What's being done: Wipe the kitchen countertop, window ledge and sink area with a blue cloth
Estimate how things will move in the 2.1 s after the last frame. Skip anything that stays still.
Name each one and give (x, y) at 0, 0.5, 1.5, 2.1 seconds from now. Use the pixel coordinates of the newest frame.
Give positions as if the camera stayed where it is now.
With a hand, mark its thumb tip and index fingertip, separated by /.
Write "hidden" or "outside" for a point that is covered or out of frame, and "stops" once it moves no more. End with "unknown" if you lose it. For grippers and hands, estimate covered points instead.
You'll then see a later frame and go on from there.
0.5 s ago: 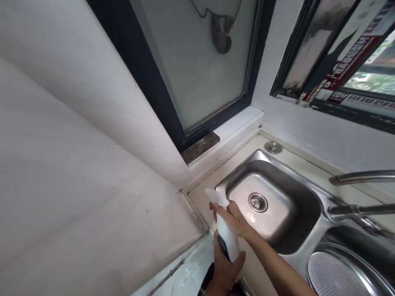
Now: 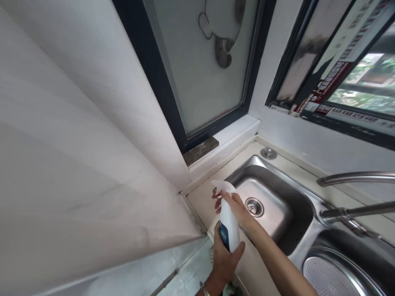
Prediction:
white spray bottle with dark label: (228, 218) (240, 192) (253, 179) (256, 168)
left hand: (240, 243)/(221, 222) (247, 212)/(230, 193) unknown
right hand: (221, 190)/(215, 198) (242, 164)/(233, 172) (260, 152)/(250, 161) (267, 145)/(258, 154)

